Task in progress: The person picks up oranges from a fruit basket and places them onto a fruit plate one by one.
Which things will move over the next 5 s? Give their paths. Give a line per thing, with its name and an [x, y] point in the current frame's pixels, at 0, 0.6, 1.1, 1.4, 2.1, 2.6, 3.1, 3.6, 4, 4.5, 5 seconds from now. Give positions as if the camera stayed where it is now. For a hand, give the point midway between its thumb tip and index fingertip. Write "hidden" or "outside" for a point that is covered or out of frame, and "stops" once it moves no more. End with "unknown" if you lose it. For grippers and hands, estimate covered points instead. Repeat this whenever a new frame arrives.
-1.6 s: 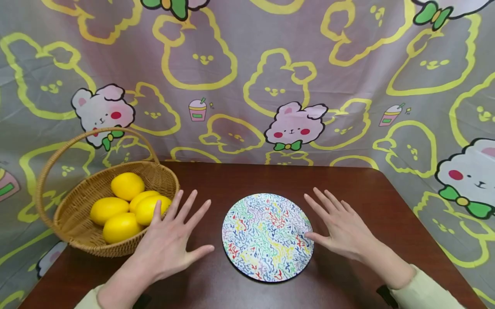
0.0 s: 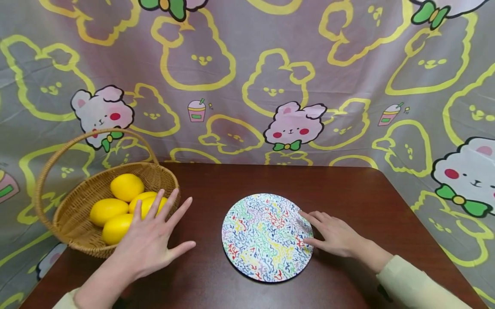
left hand: [193, 221] [190, 215] [188, 208] [182, 202] [166, 177] [153, 173] [152, 191] [152, 202] [154, 209] [157, 213] [157, 214]

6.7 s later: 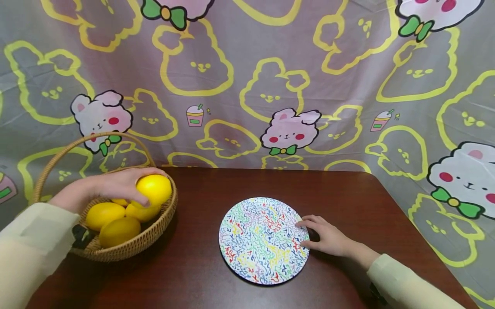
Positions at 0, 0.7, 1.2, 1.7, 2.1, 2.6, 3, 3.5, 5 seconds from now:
yellow orange: [154, 190] [173, 187] [194, 183] [212, 185] [225, 188] [238, 193] [248, 199] [252, 202] [249, 205]
left hand: [157, 190] [178, 189] [198, 185] [215, 188] [227, 191] [241, 197] [250, 202] [255, 204] [251, 206]

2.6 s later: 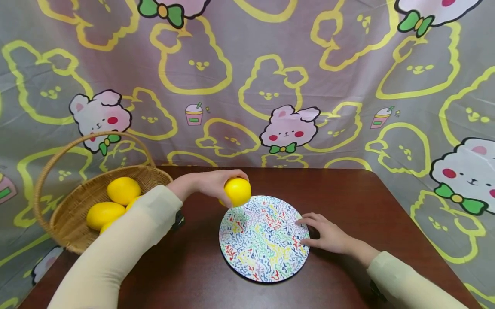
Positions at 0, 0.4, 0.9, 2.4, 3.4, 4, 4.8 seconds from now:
yellow orange: [237, 191] [247, 198] [252, 200] [249, 203] stops
left hand: [240, 195] [249, 201] [254, 202] [251, 204] [240, 189] [199, 180] [153, 190]

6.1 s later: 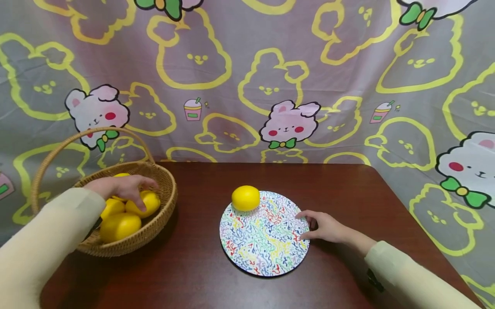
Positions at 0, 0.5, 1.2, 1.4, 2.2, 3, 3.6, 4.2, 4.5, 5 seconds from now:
yellow orange: [143, 203] [143, 203] [145, 203] [146, 203] [148, 204] [148, 187] [153, 174] [186, 178] [205, 185] [227, 196]
left hand: [152, 200] [151, 203] [149, 204] [149, 204] [150, 205] [151, 188] [156, 173] [189, 178] [208, 185] [229, 198]

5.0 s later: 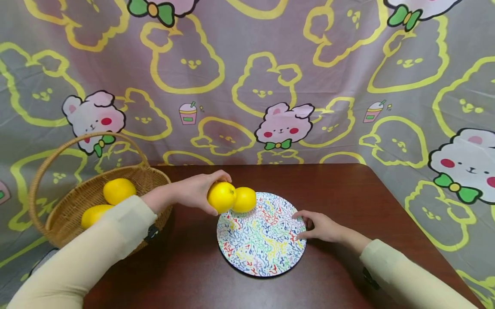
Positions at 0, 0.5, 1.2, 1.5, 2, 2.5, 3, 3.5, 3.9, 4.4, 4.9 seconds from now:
yellow orange: [221, 197] [232, 213] [238, 225] [237, 225] [237, 225] [238, 225] stops
left hand: [224, 200] [235, 216] [241, 228] [240, 228] [239, 228] [236, 225] [230, 220] [204, 207] [172, 196] [138, 199] [130, 218]

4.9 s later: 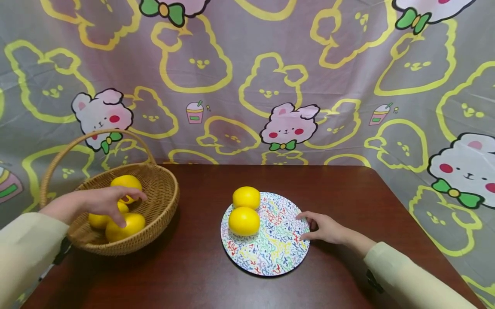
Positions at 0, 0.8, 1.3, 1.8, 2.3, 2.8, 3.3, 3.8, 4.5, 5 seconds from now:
yellow orange: [125, 227] [125, 226] [134, 224] [138, 223] [140, 222] [133, 207] [131, 195] [145, 187] [192, 185] [230, 183]
left hand: [136, 214] [129, 224] [133, 223] [136, 225] [137, 225] [137, 209] [135, 196] [150, 187] [196, 189] [233, 187]

